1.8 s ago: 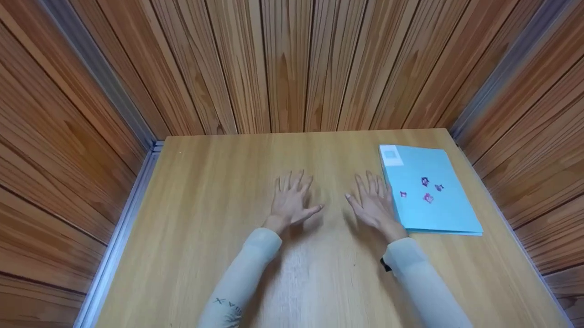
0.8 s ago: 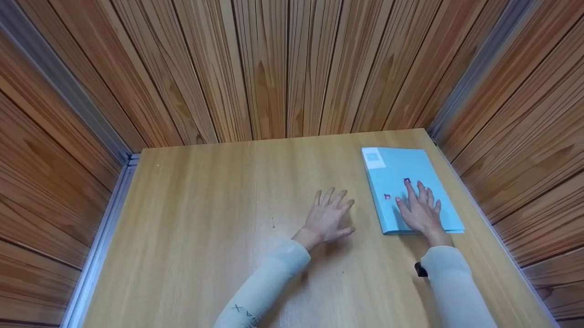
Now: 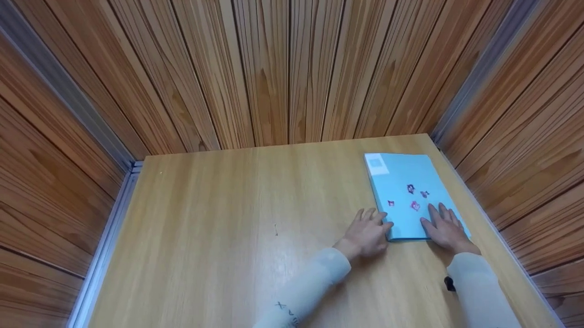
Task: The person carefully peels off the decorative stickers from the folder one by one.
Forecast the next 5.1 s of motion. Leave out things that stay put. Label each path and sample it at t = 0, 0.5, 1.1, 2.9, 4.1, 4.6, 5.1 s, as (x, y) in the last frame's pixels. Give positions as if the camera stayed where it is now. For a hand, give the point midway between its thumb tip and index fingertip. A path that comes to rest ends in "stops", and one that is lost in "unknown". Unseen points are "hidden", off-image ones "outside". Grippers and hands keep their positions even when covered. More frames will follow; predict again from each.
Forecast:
light blue folder: (413, 195) (412, 195) (412, 196) (397, 200) hidden (349, 204) (333, 206)
right hand: (429, 212) (430, 215) (430, 214) (416, 220) unknown

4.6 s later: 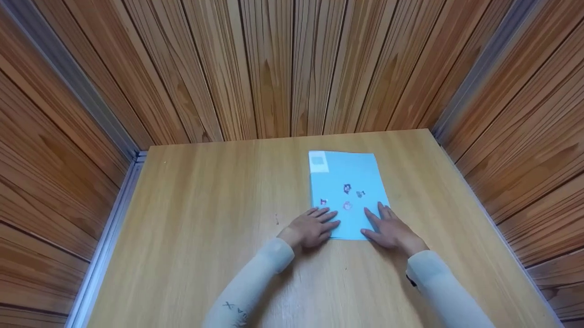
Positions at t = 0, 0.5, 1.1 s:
light blue folder: (349, 194) (334, 196) (317, 200)
left hand: (341, 228) (323, 231) (307, 235)
right hand: (368, 221) (353, 224) (338, 227)

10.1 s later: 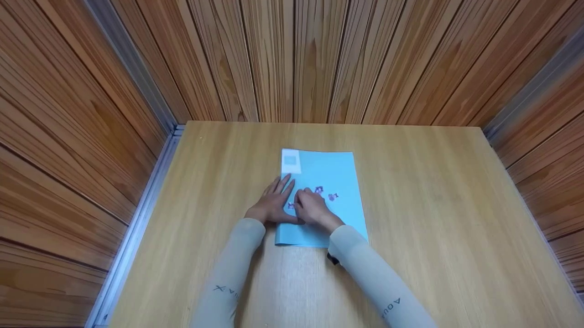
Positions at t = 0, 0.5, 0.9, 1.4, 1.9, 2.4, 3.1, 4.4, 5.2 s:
small pink and purple sticker: (291, 206) (291, 206) (291, 206) (291, 205) (291, 205) (292, 206) (293, 207) (300, 205) (314, 201)
right hand: (299, 205) (299, 205) (299, 205) (299, 205) (300, 206) (300, 206) (300, 206) (308, 204) (322, 200)

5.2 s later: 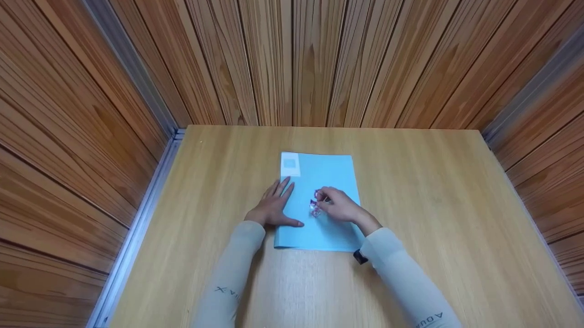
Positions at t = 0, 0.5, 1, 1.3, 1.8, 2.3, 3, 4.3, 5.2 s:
small pink and purple sticker: (313, 204) (331, 199) (351, 193) (360, 191) (374, 190) (381, 191) (389, 193) (391, 194) hidden
right hand: (321, 203) (339, 200) (358, 196) (368, 194) (381, 192) unknown

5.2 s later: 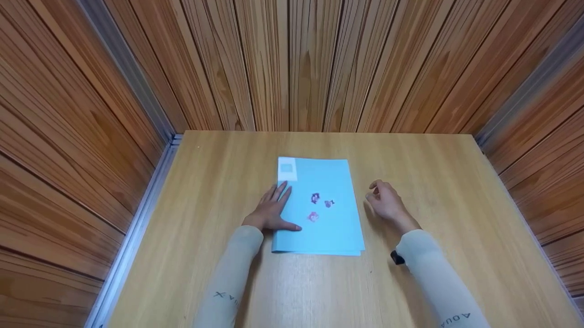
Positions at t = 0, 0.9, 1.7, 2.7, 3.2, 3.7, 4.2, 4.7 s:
right hand: (373, 192) (348, 195) (336, 199) stops

